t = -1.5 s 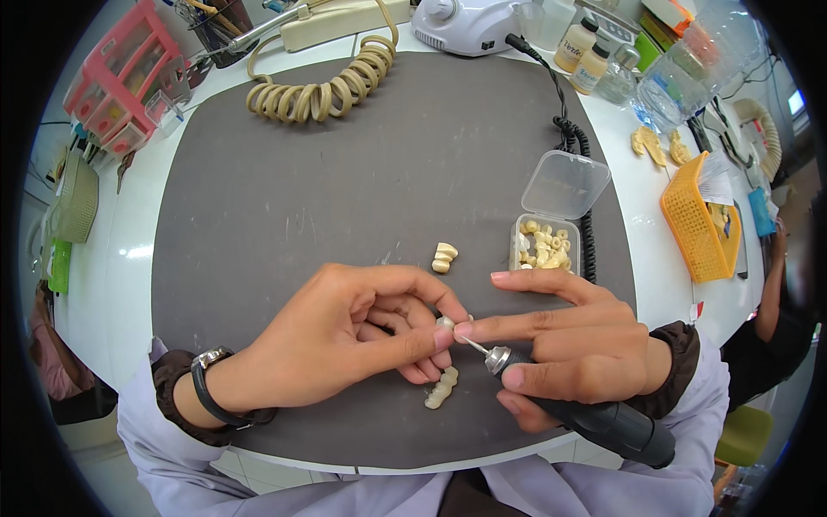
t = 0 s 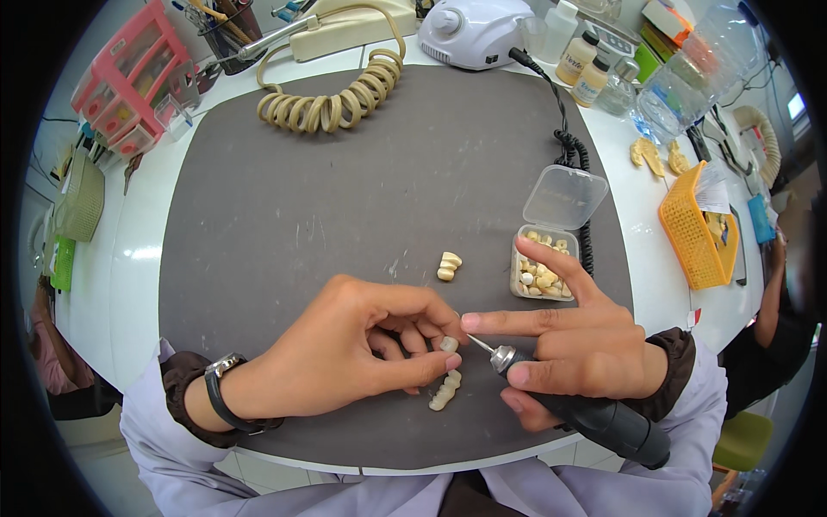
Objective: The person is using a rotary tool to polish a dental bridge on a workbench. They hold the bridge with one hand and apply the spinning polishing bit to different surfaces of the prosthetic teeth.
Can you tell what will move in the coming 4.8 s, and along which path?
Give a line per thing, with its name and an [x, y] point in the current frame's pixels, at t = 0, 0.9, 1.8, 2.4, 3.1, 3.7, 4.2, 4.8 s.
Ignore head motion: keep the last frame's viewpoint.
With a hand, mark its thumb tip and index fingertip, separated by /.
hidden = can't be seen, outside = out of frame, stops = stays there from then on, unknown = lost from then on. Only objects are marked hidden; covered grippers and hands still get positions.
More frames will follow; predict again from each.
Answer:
black rotary handpiece: [588, 414] [583, 424] [582, 428] [581, 430] [581, 428] [580, 430] stops
single ivory dental crown: [448, 344] [442, 364] stops
left hand: [452, 363]/[453, 340] [449, 385]/[437, 363] [445, 384]/[435, 368] [445, 385]/[435, 369] [447, 390]/[436, 371] stops
right hand: [500, 382]/[507, 379] [491, 390]/[506, 397] [488, 394]/[505, 402] [488, 394]/[507, 402] [488, 395]/[504, 404] [489, 421]/[500, 404] [489, 409]/[497, 398] [490, 405]/[495, 397]

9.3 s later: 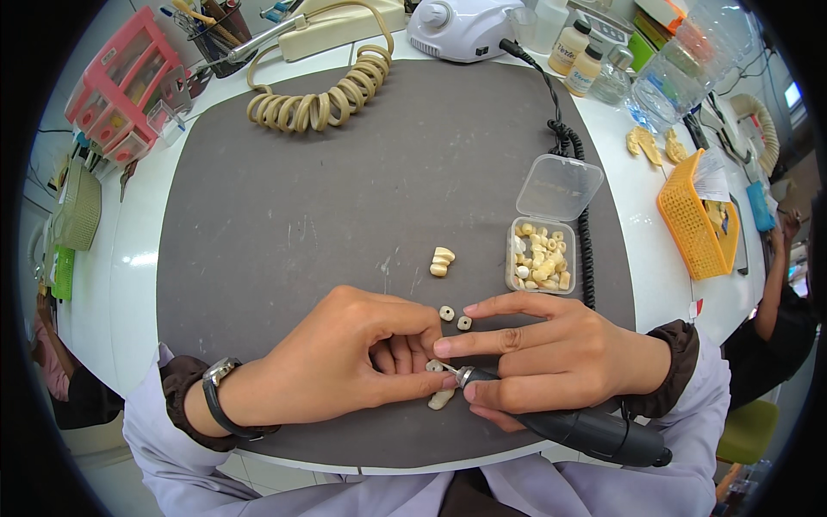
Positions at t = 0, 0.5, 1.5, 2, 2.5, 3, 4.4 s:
black rotary handpiece: [575, 427] [567, 428] [576, 426] [576, 426] [570, 427] [570, 426] [595, 410]
right hand: [478, 403]/[485, 394] [488, 395]/[483, 395] [489, 403]/[491, 398] [487, 403]/[488, 396] [477, 399]/[489, 398] [478, 397]/[491, 398] [502, 388]/[509, 385]

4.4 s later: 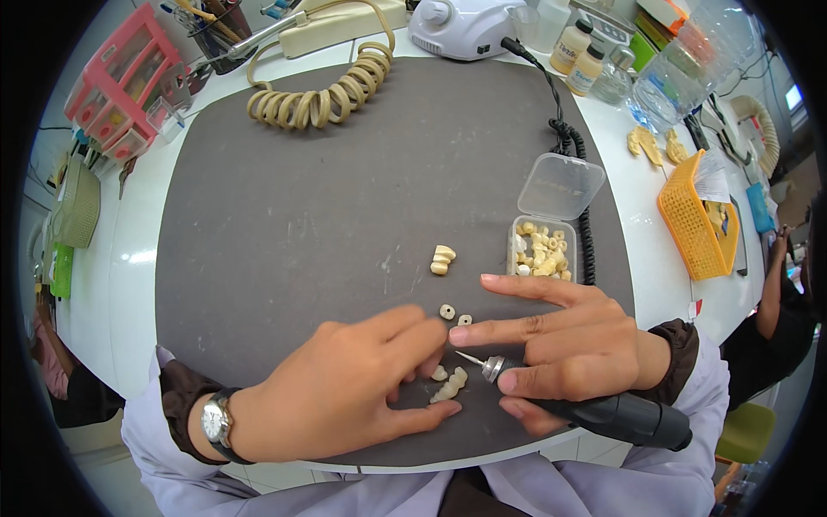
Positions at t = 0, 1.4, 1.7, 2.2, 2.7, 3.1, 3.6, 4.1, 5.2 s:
black rotary handpiece: [594, 410] [587, 418] [585, 415] [588, 415] [576, 423] [576, 422] [571, 427] [570, 427] [575, 417]
long ivory dental bridge: [448, 386] [467, 340] [473, 341] [468, 340] [469, 338] [471, 342] [470, 349] [470, 349] [462, 335]
left hand: [452, 405]/[428, 376] [450, 361]/[429, 341] [451, 364]/[428, 346] [457, 371]/[455, 324] [458, 373]/[455, 323] [459, 368]/[456, 331] [451, 369]/[429, 346] [455, 366]/[434, 352] [446, 357]/[444, 326]
right hand: [501, 387]/[508, 384] [505, 379]/[508, 379] [507, 374]/[510, 372] [508, 365]/[518, 370] [499, 371]/[516, 386] [499, 370]/[506, 379] [498, 379]/[502, 388] [499, 378]/[502, 390] [506, 363]/[519, 374]

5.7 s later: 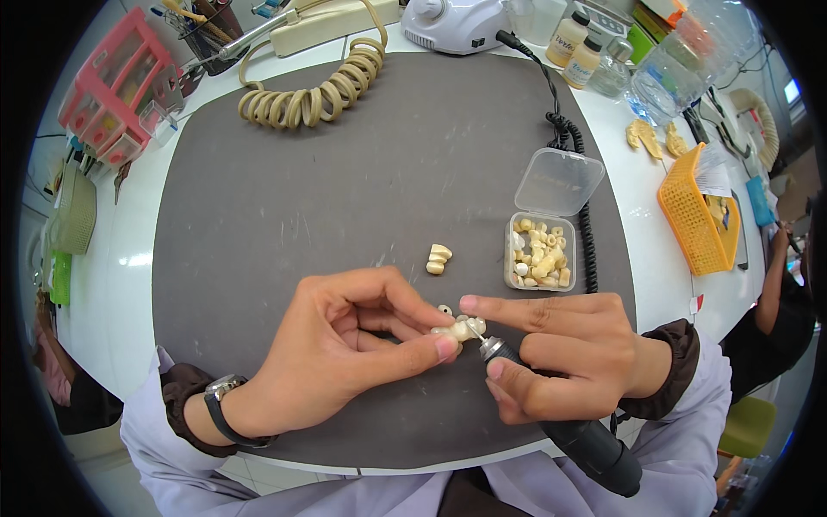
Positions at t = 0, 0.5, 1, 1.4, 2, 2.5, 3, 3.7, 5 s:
black rotary handpiece: [565, 421] [570, 419] [569, 417] [569, 417] [579, 411] [571, 415] [572, 415] [595, 396] [597, 385]
left hand: [440, 348]/[433, 325] [443, 343]/[428, 322] [448, 360]/[438, 301] [447, 365]/[433, 310] [448, 364]/[432, 314] [449, 363]/[431, 314] [449, 366]/[432, 318] [446, 363]/[433, 317] [452, 362]/[451, 310]
right hand: [499, 364]/[509, 367] [506, 354]/[521, 374] [495, 364]/[512, 374] [496, 365]/[516, 378] [497, 370]/[508, 366] [493, 360]/[509, 371] [493, 361]/[508, 372] [498, 368]/[507, 354] [514, 358]/[529, 332]

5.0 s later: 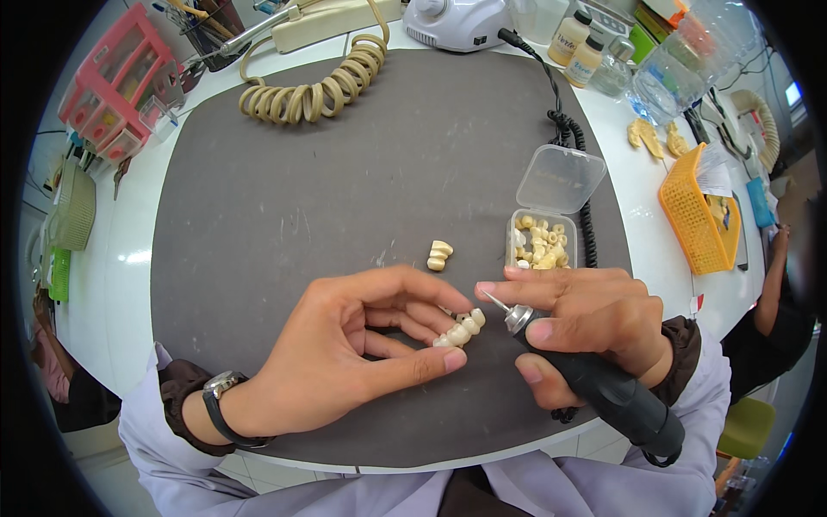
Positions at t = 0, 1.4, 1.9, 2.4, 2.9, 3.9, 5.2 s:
black rotary handpiece: [600, 383] [597, 392] [588, 396] [578, 406] [576, 411] stops
left hand: [453, 359]/[452, 306] [450, 332]/[476, 321] [450, 355]/[484, 348] [451, 348]/[488, 349] [448, 346]/[489, 357] [448, 336]/[493, 348] [450, 345]/[489, 350]
right hand: [516, 356]/[531, 328] [497, 366]/[507, 349] [489, 380]/[494, 370] [499, 371]/[506, 376] [502, 386]/[505, 381] [499, 400]/[503, 373] [495, 392]/[500, 374]

